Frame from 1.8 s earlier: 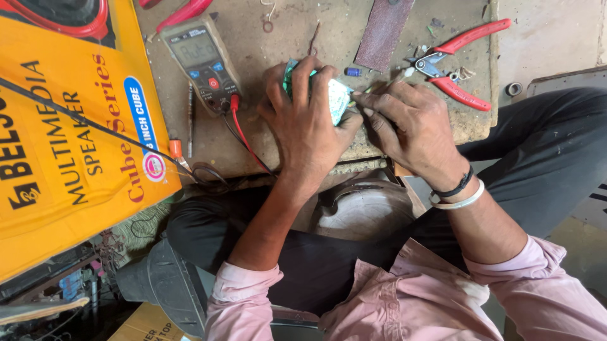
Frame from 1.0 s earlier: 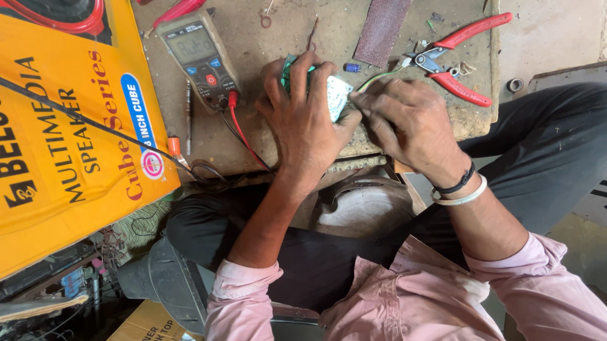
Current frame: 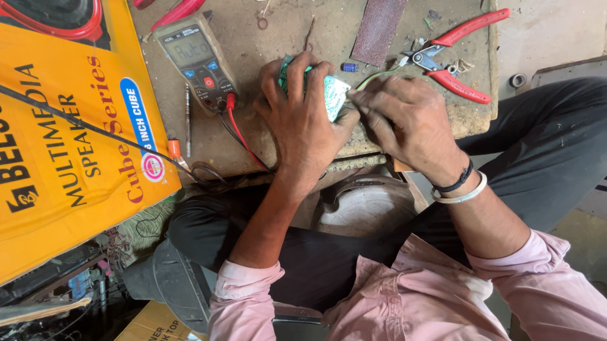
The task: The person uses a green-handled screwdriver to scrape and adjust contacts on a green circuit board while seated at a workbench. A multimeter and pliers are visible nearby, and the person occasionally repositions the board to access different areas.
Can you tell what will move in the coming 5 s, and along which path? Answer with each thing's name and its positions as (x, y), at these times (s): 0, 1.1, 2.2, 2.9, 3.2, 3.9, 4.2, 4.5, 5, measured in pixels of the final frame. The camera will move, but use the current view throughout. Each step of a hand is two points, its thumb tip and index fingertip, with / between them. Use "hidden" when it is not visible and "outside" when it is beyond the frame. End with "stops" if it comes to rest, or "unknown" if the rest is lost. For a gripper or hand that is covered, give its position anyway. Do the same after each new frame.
green-handled screwdriver: hidden (373, 122) (410, 97) (407, 95) (386, 89) (384, 116) (383, 113) (381, 109) (386, 114)
left hand: (347, 110)/(327, 67) (353, 113)/(336, 70) (348, 111)/(327, 64) (344, 98)/(327, 71) (355, 98)/(335, 73) (344, 109)/(334, 76) (348, 104)/(337, 65) (353, 112)/(337, 61) (352, 110)/(326, 56)
right hand: (369, 111)/(355, 94) (372, 128)/(352, 92) (385, 104)/(393, 90) (384, 101)/(395, 83) (385, 96)/(376, 77) (368, 114)/(359, 99) (368, 112)/(366, 100) (367, 109)/(369, 97) (371, 113)/(364, 100)

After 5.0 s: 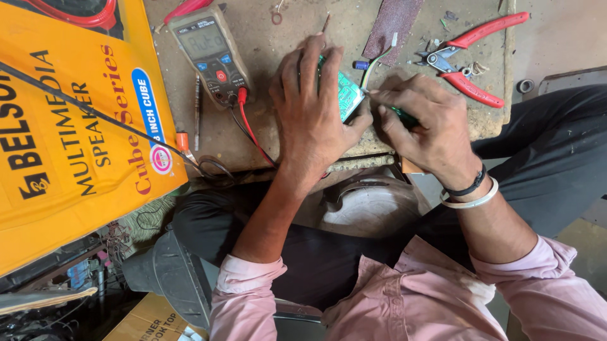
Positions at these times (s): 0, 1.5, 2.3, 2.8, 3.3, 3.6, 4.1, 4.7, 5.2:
green circuit board: (336, 87) (329, 75) (332, 75) stops
left hand: (362, 107)/(339, 51) (332, 87)/(315, 34) (355, 104)/(313, 34) (358, 104)/(314, 32) (358, 106)/(315, 37) stops
right hand: (383, 111)/(376, 97) (379, 116)/(383, 107) (377, 112)/(381, 109) (379, 113)/(378, 104) (380, 114)/(379, 109) (376, 111)/(377, 105) (383, 106)/(392, 87) (382, 102)/(383, 90) (384, 112)/(382, 104)

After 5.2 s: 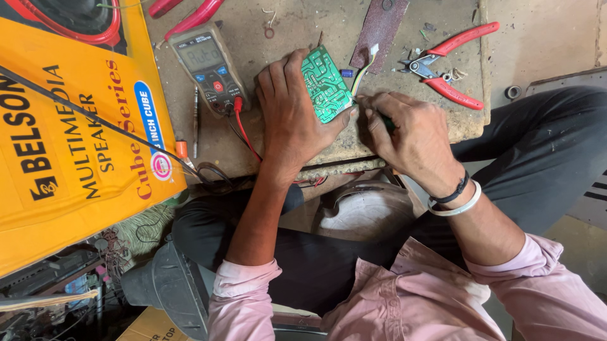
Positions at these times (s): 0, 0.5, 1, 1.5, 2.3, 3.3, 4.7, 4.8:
green-handled screwdriver: (384, 120) (383, 123) (383, 122) (383, 122) hidden hidden (398, 91) (413, 81)
right hand: (372, 117)/(370, 109) (371, 120)/(369, 110) (369, 118)/(367, 109) (369, 122)/(366, 112) (365, 119)/(360, 107) (365, 122)/(360, 108) (393, 109)/(396, 66) (409, 110)/(412, 53)

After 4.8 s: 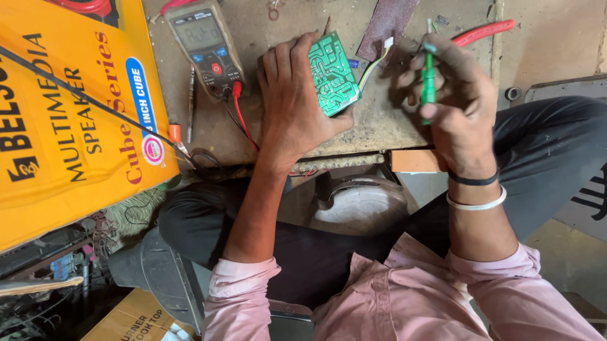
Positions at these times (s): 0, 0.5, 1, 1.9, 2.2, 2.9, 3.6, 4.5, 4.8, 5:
green-handled screwdriver: (429, 78) (436, 106) (404, 113) (407, 108) (408, 110) (405, 109) (405, 108) (408, 109) stops
right hand: (422, 108)/(429, 48) (426, 95)/(404, 85) (385, 106)/(381, 98) (388, 96)/(374, 94) (389, 94)/(378, 93) (390, 96)/(380, 93) (387, 95)/(378, 87) (393, 97)/(382, 93) stops

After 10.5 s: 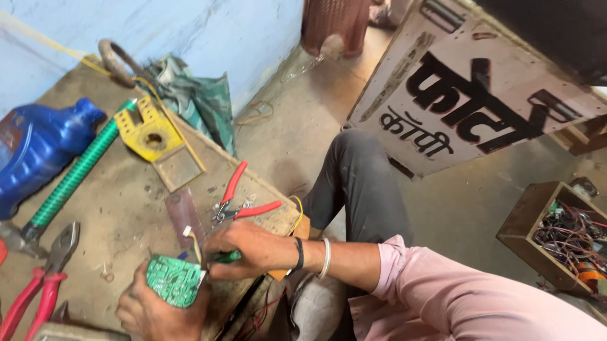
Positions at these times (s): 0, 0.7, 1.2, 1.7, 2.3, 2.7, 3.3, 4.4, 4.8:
green circuit board: (175, 280) (170, 287) (164, 291) (151, 295) (149, 287) (148, 286) (148, 286) (148, 292) (157, 290)
green-handled screwdriver: (224, 258) (213, 264) (213, 261) (203, 267) (201, 261) (201, 257) (202, 256) (203, 261) (202, 265)
left hand: (205, 272)/(145, 262) (167, 250)/(109, 258) (193, 278)/(139, 272) (184, 294)/(111, 290) (184, 287)/(109, 282) (185, 287)/(107, 281) (183, 286)/(106, 281) (182, 291)/(107, 282) (191, 288)/(118, 280)
right hand: (212, 274)/(209, 263) (208, 282)/(200, 273) (203, 278)/(193, 271) (187, 279)/(185, 277) (185, 268)/(177, 269) (186, 266)/(178, 268) (185, 265)/(182, 266) (189, 274)/(180, 274) (193, 276)/(188, 270)

